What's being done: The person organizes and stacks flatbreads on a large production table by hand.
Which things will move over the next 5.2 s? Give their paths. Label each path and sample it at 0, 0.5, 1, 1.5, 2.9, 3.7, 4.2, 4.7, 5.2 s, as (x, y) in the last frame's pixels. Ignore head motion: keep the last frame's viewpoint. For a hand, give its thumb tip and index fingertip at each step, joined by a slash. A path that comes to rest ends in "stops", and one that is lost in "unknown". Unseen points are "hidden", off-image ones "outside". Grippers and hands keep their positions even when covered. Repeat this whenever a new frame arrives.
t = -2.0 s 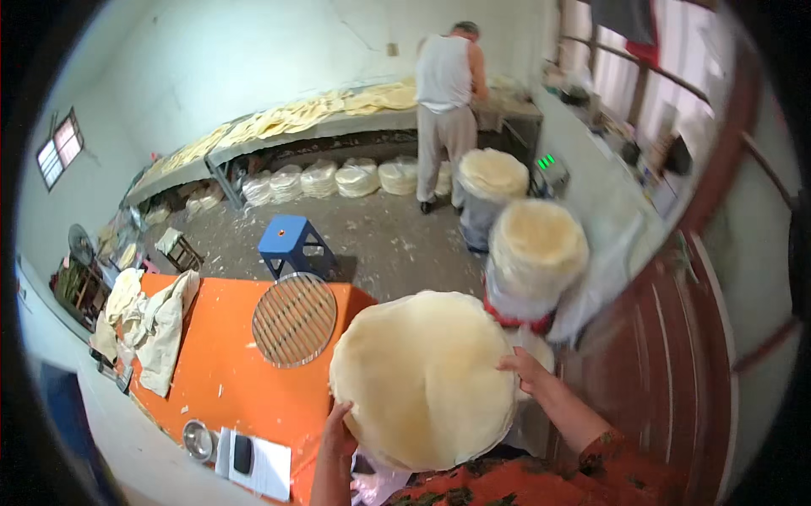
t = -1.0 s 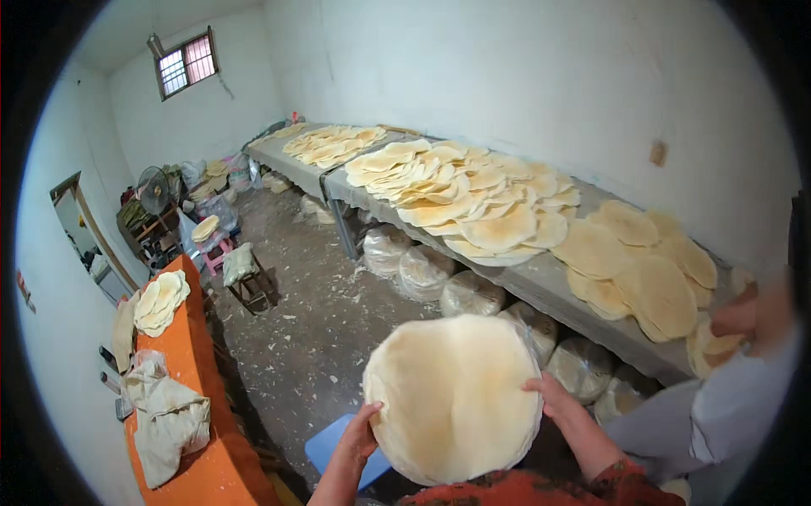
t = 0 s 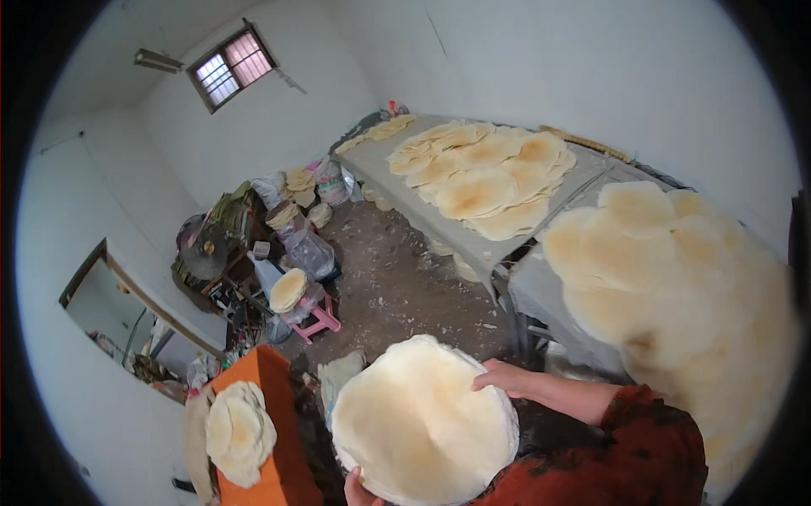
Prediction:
thick stack of flatbreads: (424, 424) (324, 268) (324, 196) (326, 162) (345, 148) (348, 147) (352, 148) (345, 140) (343, 139)
thin stack of flatbreads: hidden (347, 145) (347, 145) (347, 145) (357, 154) (352, 128) (384, 145) stops
left hand: (355, 470)/(364, 460) (286, 310)/(294, 308) (294, 225)/(300, 228) (306, 174)/(312, 176) (339, 155)/(345, 158) (340, 156)/(344, 158) (338, 155)/(345, 157) (341, 145)/(346, 146) (337, 142)/(340, 144)
right hand: (472, 389)/(465, 383) (355, 262)/(357, 266) (345, 195)/(345, 197) (346, 163)/(347, 166) (367, 147)/(369, 147) (351, 115)/(353, 115) (372, 156)/(375, 157) (340, 149)/(346, 145) (341, 149)/(345, 147)

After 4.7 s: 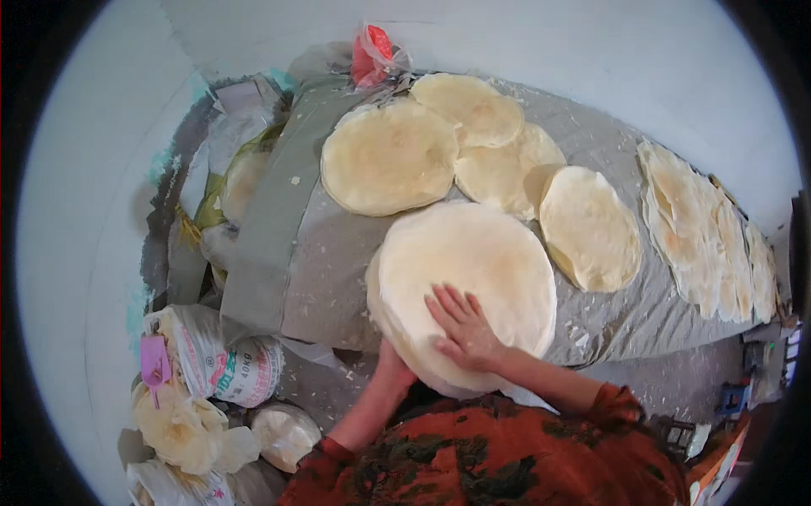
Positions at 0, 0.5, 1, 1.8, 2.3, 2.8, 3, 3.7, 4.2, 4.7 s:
thick stack of flatbreads: (463, 293) (353, 273) (363, 272) stops
thin stack of flatbreads: (589, 229) (589, 229) (584, 226) (574, 252) (579, 253) (586, 255) (581, 254) (565, 256) (572, 248) (579, 265)
round flatbread: hidden hidden hidden (651, 182) (672, 144) (591, 232) (588, 239) (668, 199) (676, 265) (676, 265)
round flatbread: hidden hidden hidden hidden hidden hidden hidden hidden (631, 275) (660, 219)
left hand: (390, 313)/(407, 297) (221, 272)/(224, 266) (514, 254)/(512, 253) (552, 289)/(543, 276) (554, 300)/(548, 293) (549, 284)/(552, 279) (556, 290)/(550, 276) (544, 292)/(523, 273) (553, 285)/(540, 272) (547, 286)/(550, 278)
right hand: (434, 342)/(431, 297) (372, 322)/(367, 294) (547, 261)/(550, 252) (658, 143)/(652, 144) (684, 110)/(678, 106) (592, 269)/(587, 267) (578, 286)/(573, 282) (709, 204)/(706, 203) (642, 305)/(640, 279) (663, 206)/(658, 204)

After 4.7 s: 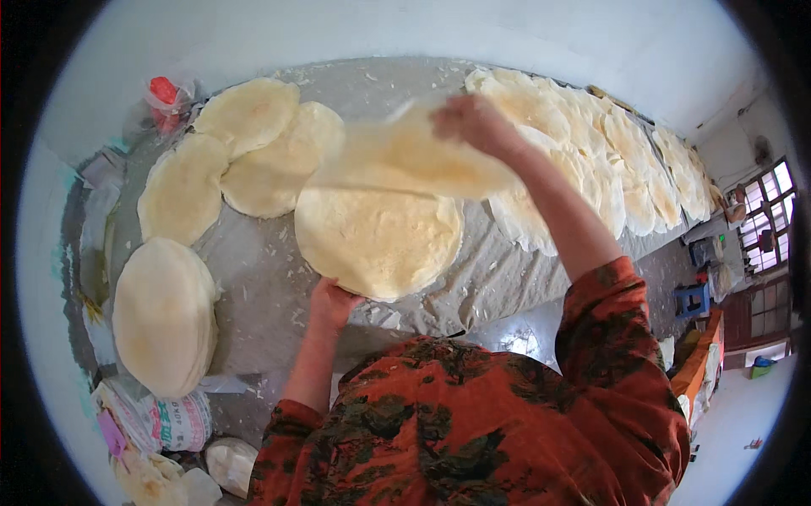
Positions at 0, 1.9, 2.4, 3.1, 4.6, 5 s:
thin stack of flatbreads: (379, 237) (365, 238) (372, 231) (373, 230) (376, 224) (419, 87)
round flatbread: (418, 154) (433, 113) (494, 103) (494, 103) (494, 103) hidden
round flatbread: hidden hidden hidden (393, 99) (495, 148) (495, 148)
left hand: (334, 275)/(344, 263) (332, 294)/(311, 276) (348, 288)/(331, 265) (337, 282)/(337, 272) (337, 271)/(334, 262) (288, 256)/(283, 256)
right hand: (434, 134)/(432, 135) (464, 92)/(453, 80) (413, 221)/(402, 206) (388, 80)/(380, 80) (402, 273)/(386, 242) (484, 53)/(486, 51)

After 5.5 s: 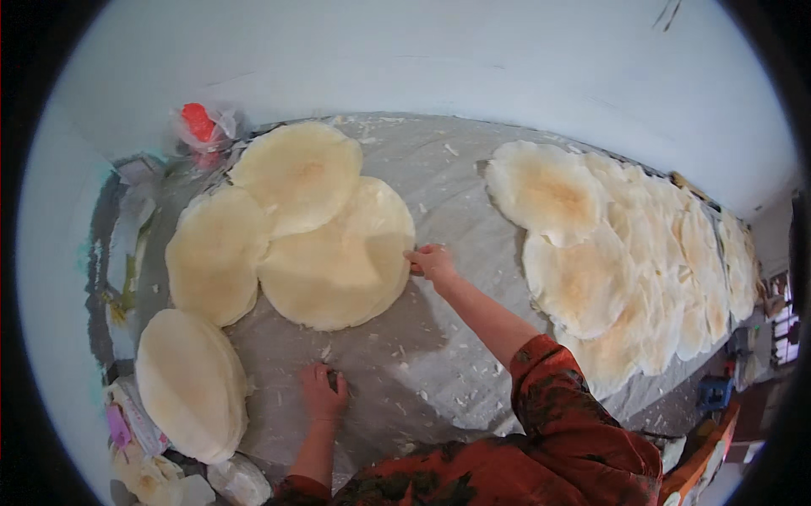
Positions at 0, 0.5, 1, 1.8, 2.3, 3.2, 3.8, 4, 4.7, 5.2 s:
thin stack of flatbreads: (337, 256) (312, 249) (412, 377) (422, 369) (423, 372) (426, 369) (431, 358) (425, 356) (413, 347) (412, 348)
round flatbread: hidden hidden hidden hidden hidden hidden hidden (480, 322) (511, 199) (418, 351)
left hand: (338, 377)/(328, 371) (343, 378)/(334, 372) (338, 378)/(375, 370) (380, 389)/(372, 366) (389, 388)/(376, 365) (358, 381)/(381, 370) (375, 374)/(381, 367) (364, 371)/(368, 367) (355, 391)/(359, 388) (348, 397)/(355, 392)
right hand: (413, 256)/(419, 254) (364, 238)/(366, 221) (439, 385)/(455, 354) (377, 408)/(393, 385) (470, 317)/(473, 303) (397, 431)/(408, 392) (404, 393)/(403, 383) (538, 282)/(538, 281) (475, 303)/(464, 292) (461, 419)/(452, 407)

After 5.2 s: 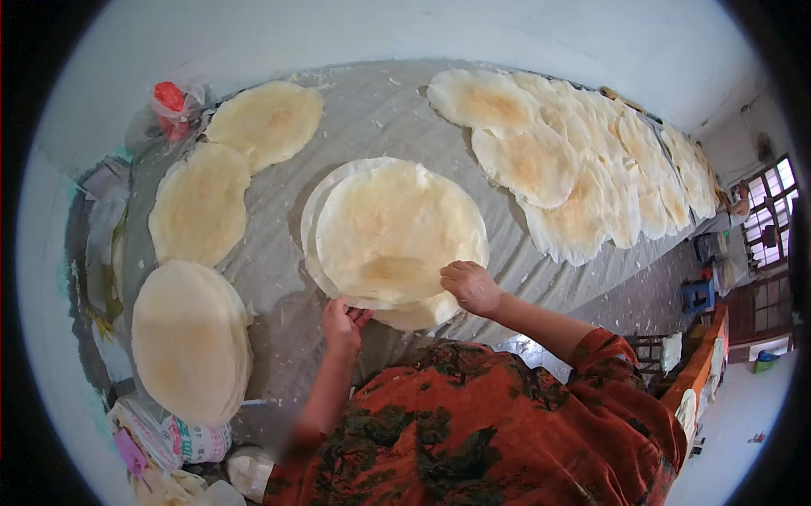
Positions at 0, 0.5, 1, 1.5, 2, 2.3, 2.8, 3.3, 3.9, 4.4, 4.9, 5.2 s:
round flatbread: (400, 230) (415, 206) (459, 82) (466, 55) (408, 216) (413, 207) (409, 206) (379, 217) (390, 201) (417, 214) (460, 87) (479, 102)
left hand: (345, 296)/(351, 293) (322, 278)/(331, 275) (318, 292)/(310, 290) (312, 271)/(319, 264) (351, 273)/(362, 264) (357, 273)/(361, 264) (360, 271)/(366, 261) (359, 270)/(370, 264) (365, 278)/(364, 270) (362, 280)/(364, 271) (336, 297)/(331, 296) (346, 287)/(348, 289)
right hand: (456, 290)/(445, 280) (390, 237)/(390, 234) (509, 83)/(502, 80) (481, 62)/(462, 58) (395, 283)/(397, 252) (393, 250)/(397, 243) (395, 186)/(393, 184) (459, 242)/(457, 243) (396, 202)/(394, 203) (389, 292)/(389, 274) (524, 75)/(523, 73) (474, 191)/(475, 174)

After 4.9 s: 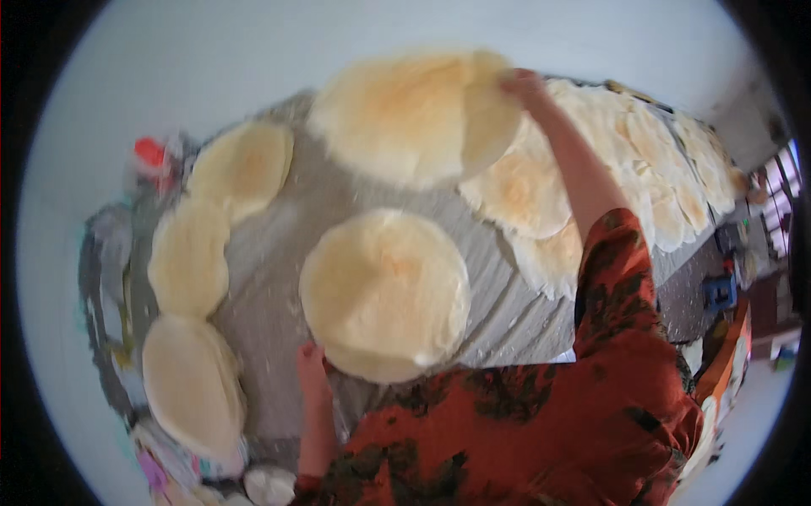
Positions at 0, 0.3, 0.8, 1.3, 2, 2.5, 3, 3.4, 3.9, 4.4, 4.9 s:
thin stack of flatbreads: (385, 296) (380, 297) (382, 293) (386, 289) (385, 292) (385, 288) (352, 314) (354, 302) (386, 206) (471, 220) (471, 220)
round flatbread: (416, 118) (431, 137) stops
round flatbread: hidden hidden hidden (393, 267) (484, 91) (391, 263) (408, 194) (482, 149) stops
left hand: (317, 350)/(314, 347) (323, 342)/(328, 341) (336, 334)/(340, 318) (347, 338)/(345, 321) (348, 354)/(339, 332) (353, 342)/(349, 326) (315, 349)/(308, 339) (313, 352)/(311, 340) (269, 305)/(274, 296) (315, 346)/(305, 337) (324, 351)/(314, 339)
right hand: (491, 87)/(491, 85) (445, 232)/(446, 213) (353, 350)/(360, 319) (367, 330)/(371, 317) (429, 114)/(432, 111) (365, 346)/(373, 333) (445, 147)/(447, 142) (477, 202)/(482, 177) (470, 189)/(464, 185) (411, 191)/(411, 190) (267, 172)/(275, 171)

